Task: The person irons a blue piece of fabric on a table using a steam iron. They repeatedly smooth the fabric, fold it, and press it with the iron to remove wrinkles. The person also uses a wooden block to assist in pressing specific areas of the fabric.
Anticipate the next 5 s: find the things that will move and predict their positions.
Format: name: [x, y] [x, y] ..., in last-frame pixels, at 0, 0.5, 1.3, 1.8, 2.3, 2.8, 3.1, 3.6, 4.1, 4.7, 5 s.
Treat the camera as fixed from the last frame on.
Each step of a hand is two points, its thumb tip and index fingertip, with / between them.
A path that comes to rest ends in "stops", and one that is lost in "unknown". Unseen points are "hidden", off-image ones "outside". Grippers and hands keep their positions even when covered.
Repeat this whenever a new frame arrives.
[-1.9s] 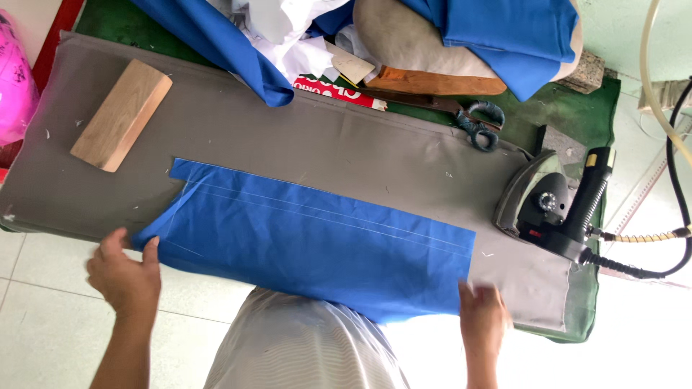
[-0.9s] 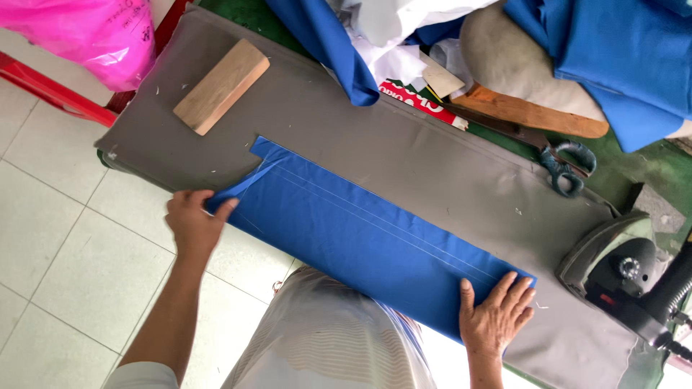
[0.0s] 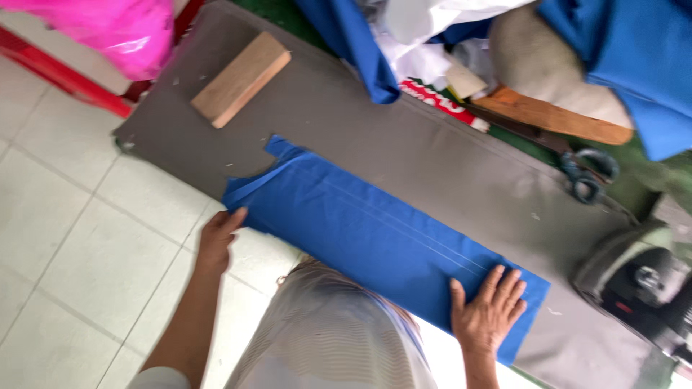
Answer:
blue fabric panel with chalk lines: [378, 246] [381, 230] stops
black steam iron: [643, 286] [646, 284] [390, 257] [299, 175] [244, 193] [322, 213] [358, 223] [295, 159] [367, 226] [488, 295] [536, 324]
left hand: [241, 209]/[233, 216] [318, 202]/[288, 167] [282, 189]/[270, 167] [263, 206]/[247, 180] [193, 211]/[174, 190] [260, 213]/[240, 185] [269, 210]/[245, 182] [274, 205]/[251, 175] [312, 198]/[304, 164] [410, 298]/[420, 256] [433, 307]/[447, 269]
right hand: [456, 284]/[506, 269] [682, 250]/outside [331, 252]/[365, 236] [239, 143]/[274, 138] [174, 200]/[203, 180] [273, 210]/[289, 193] [316, 207]/[341, 207] [238, 121]/[279, 136] [334, 183]/[357, 203] [498, 259]/[500, 281] [562, 291]/[550, 321]

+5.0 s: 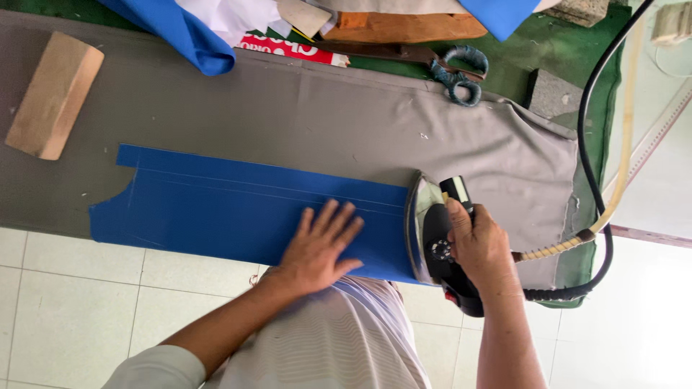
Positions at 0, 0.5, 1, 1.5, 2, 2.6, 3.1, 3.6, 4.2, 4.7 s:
black steam iron: [446, 240] [424, 265] [439, 215] [411, 211] [412, 215] [228, 190] [152, 163] [205, 180] [310, 210] [382, 216]
left hand: [353, 260]/[354, 219] [201, 202]/[169, 163] [181, 184]/[156, 152] [137, 153]/[126, 154] [125, 155]/[88, 141] [155, 194]/[119, 171] [118, 204]/[76, 187] [136, 183]/[109, 151] [182, 196]/[161, 160] [184, 194]/[160, 159]
right hand: [450, 201]/[453, 233] [380, 301]/[408, 278] [420, 226]/[432, 219] [390, 219]/[403, 210] [392, 229]/[402, 215] [181, 196]/[198, 182] [95, 155]/[113, 160] [155, 175]/[174, 172] [270, 199]/[292, 187] [344, 204]/[372, 189]

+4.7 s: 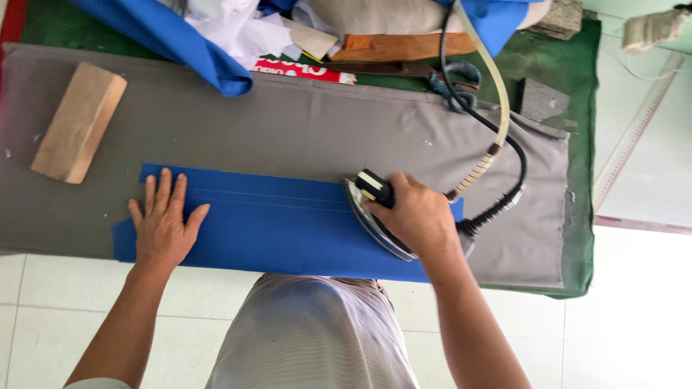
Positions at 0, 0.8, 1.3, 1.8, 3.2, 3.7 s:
black steam iron: [402, 216] [393, 212] [396, 210] [317, 210] [357, 222] [450, 231]
wooden block: [79, 123] [79, 123] [79, 123] [79, 123] [222, 193] [337, 198]
left hand: [207, 209]/[183, 177] [308, 228]/[291, 193] [294, 224]/[273, 188] [186, 202]/[154, 180] [234, 218]/[236, 173] [348, 224]/[350, 179]
right hand: [367, 206]/[391, 191] [528, 223]/[551, 219] [393, 193]/[410, 188] [270, 192]/[303, 203] [328, 202]/[356, 216] [456, 201]/[465, 231]

